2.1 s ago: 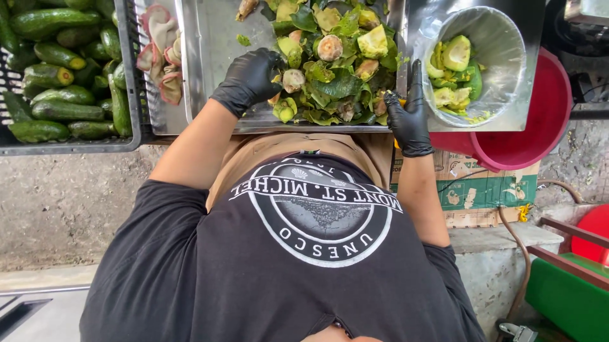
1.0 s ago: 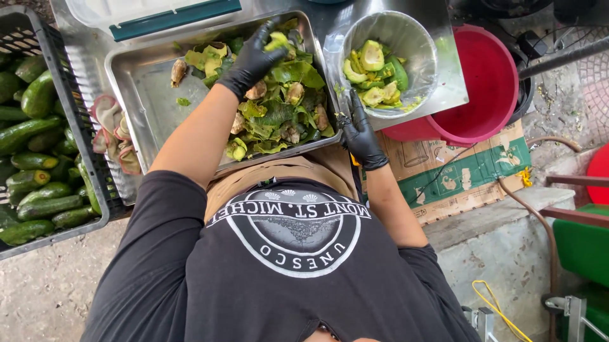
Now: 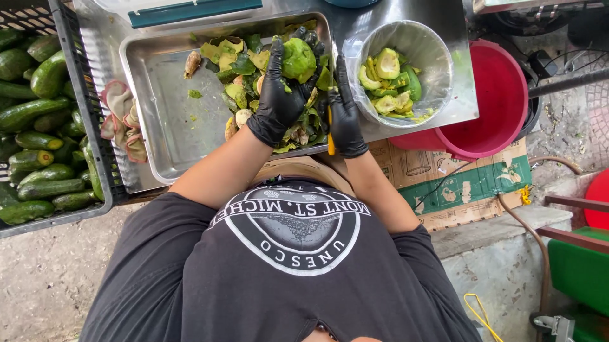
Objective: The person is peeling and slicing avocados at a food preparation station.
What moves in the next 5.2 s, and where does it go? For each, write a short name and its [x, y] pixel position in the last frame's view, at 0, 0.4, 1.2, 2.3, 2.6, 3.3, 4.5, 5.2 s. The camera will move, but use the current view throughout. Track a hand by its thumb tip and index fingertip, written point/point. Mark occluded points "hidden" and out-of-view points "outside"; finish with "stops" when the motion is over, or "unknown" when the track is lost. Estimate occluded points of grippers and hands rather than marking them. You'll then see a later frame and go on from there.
yellow-handled knife: [331, 106] [311, 88] [327, 110] [318, 97] [328, 111] [322, 113] [317, 99] [368, 121]
avocado half: [298, 59] [296, 62] [296, 62] [293, 63] [289, 61] [283, 63] [288, 63] [432, 64]
left hand: [278, 44]/[300, 37] [273, 47]/[299, 27] [298, 71]/[301, 51] [292, 73]/[295, 62] [292, 70]/[293, 60] [288, 69]/[290, 56] [290, 68]/[295, 59] [388, 13]/[403, 38]
right hand: [329, 93]/[338, 62] [316, 106]/[320, 75] [326, 93]/[326, 68] [318, 106]/[323, 70] [326, 102]/[331, 77] [320, 106]/[324, 81] [316, 96]/[322, 68] [363, 142]/[390, 102]

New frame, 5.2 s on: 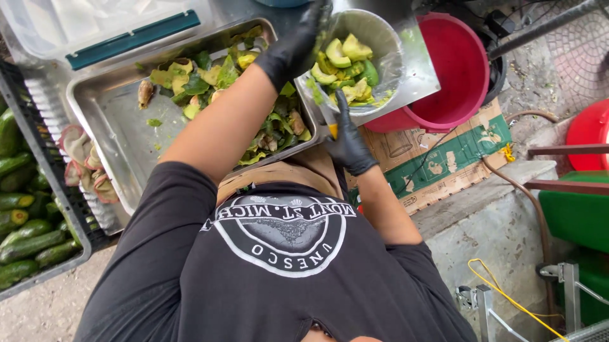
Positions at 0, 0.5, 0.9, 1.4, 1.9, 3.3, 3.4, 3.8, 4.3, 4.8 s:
yellow-handled knife: [326, 112] [396, 101] [412, 115] [395, 93] [420, 104] [299, 118] [305, 118] [341, 78] [304, 105] [308, 138]
left hand: [316, 1]/[343, 21] [265, 17]/[326, 24] [261, 18]/[323, 24] [265, 24]/[325, 26] [272, 27]/[344, 33] [297, 75]/[302, 18] [302, 79]/[301, 20] [290, 104]/[320, 48] [312, 128]/[318, 51] [291, 145]/[323, 96]
right hand: [327, 134]/[342, 89] [398, 103]/[395, 96] [417, 113]/[413, 118] [404, 105]/[401, 91] [418, 121]/[427, 94] [305, 123]/[299, 99] [313, 119]/[304, 95] [341, 82]/[341, 57] [315, 115]/[307, 94] [324, 143]/[307, 129]

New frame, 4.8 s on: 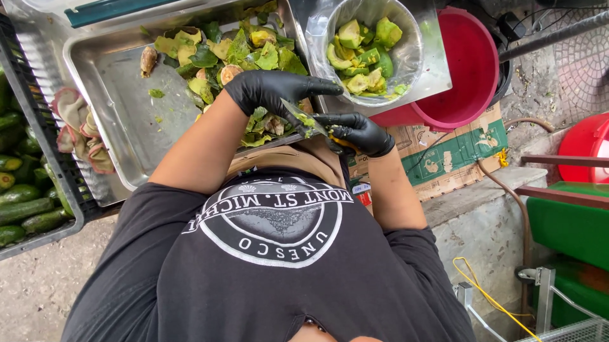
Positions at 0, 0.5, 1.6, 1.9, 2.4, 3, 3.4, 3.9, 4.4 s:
yellow-handled knife: [319, 127] [310, 116] [326, 89] [302, 87] [353, 58] [347, 71] [326, 81] [309, 73] [276, 109]
left hand: [302, 133]/[339, 86] [300, 117]/[329, 77] [308, 53]/[299, 4] [287, 41]/[298, 13] [227, 18]/[316, 2] [321, 121]/[325, 17] [318, 116]/[320, 19] [216, 20]/outside [213, 24]/outside
right hand: [334, 134]/[318, 118] [331, 126]/[313, 111] [332, 100]/[327, 74] [313, 101]/[310, 78] [357, 67]/[359, 41] [350, 79]/[349, 54] [331, 93]/[329, 70] [319, 94]/[319, 67] [294, 123]/[286, 100]

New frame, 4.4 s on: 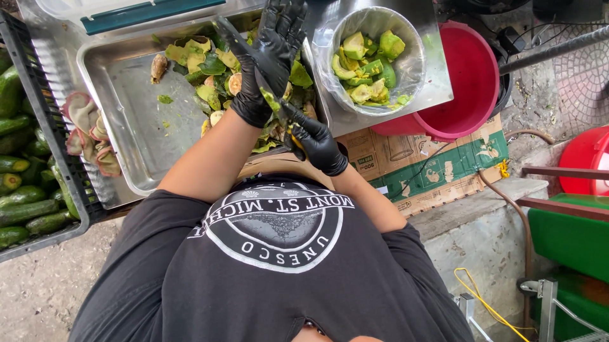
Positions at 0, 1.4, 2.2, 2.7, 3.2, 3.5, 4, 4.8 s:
yellow-handled knife: [281, 114] [397, 92] [372, 82] [355, 75] [365, 65] [347, 55] [349, 65] [347, 70]
left hand: [222, 31]/outside [361, 130]/[369, 116] [341, 108]/[343, 92] [336, 101]/[342, 89] [337, 103]/[346, 93] [322, 93]/[330, 82] [331, 92]/[340, 99] [332, 89]/[342, 101]
right hand: [298, 128]/[291, 106] [391, 107]/[407, 81] [364, 83]/[399, 47] [391, 72]/[394, 49] [374, 72]/[399, 47] [341, 86]/[382, 48] [353, 83]/[377, 46] [375, 79]/[374, 46]

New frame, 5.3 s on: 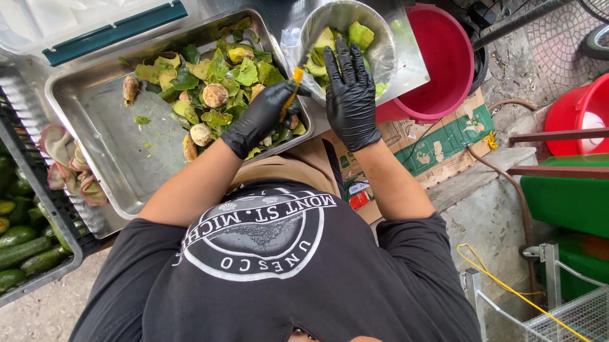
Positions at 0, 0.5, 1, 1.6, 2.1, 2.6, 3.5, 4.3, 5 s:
yellow-handled knife: [299, 72] [319, 73] [330, 80] [407, 136] [371, 87] [206, 106] [193, 111] [185, 105] [189, 107]
long green avocado with cut end: hidden hidden hidden hidden hidden hidden hidden outside [164, 81]
left hand: [294, 88]/[304, 93] [299, 93]/[305, 106] [310, 96]/[317, 117] [294, 91]/[307, 86] [99, 81]/[103, 61] outside [0, 196]/outside outside [128, 70]/[152, 57]
right hand: [332, 89]/[327, 50] [336, 93]/[327, 67] [325, 101]/[314, 91] [412, 150]/[419, 142] [362, 116]/[374, 98] [221, 137]/[214, 114] [204, 139]/[197, 128] [203, 130]/[192, 110] [197, 119]/[192, 73]

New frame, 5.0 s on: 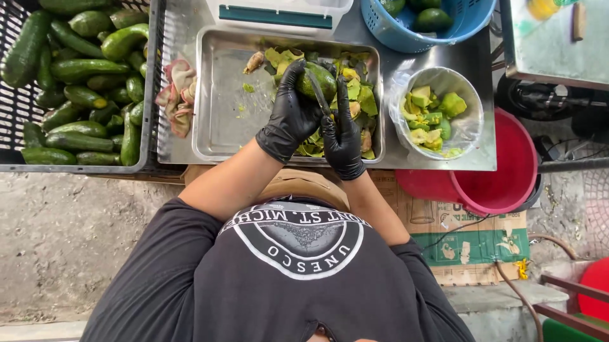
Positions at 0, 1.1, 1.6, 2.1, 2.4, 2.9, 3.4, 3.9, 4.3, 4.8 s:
yellow-handled knife: [325, 106] [357, 87] [350, 107] [352, 108] [358, 119] [352, 121] [345, 115] [340, 119] [342, 128] [365, 113]
long green avocado with cut end: [316, 82] [309, 89] [311, 90] [305, 94] [312, 96] [318, 101] [316, 94] [315, 94] [307, 84] [325, 102]
left hand: [300, 64]/[318, 63] [294, 71]/[313, 70] [306, 94]/[314, 79] [303, 92]/[306, 71] [302, 94]/[307, 73] [322, 112]/[317, 80] [322, 114]/[316, 75] [320, 114]/[313, 74] [312, 99]/[300, 60] [329, 122]/[323, 80]
right hand: [324, 117]/[344, 84] [353, 93]/[366, 73] [350, 115]/[354, 95] [351, 122]/[356, 100] [360, 136]/[361, 103] [379, 152]/[355, 112] [375, 146]/[349, 111] [368, 144]/[342, 114] [358, 150]/[345, 124] [340, 110]/[344, 96]

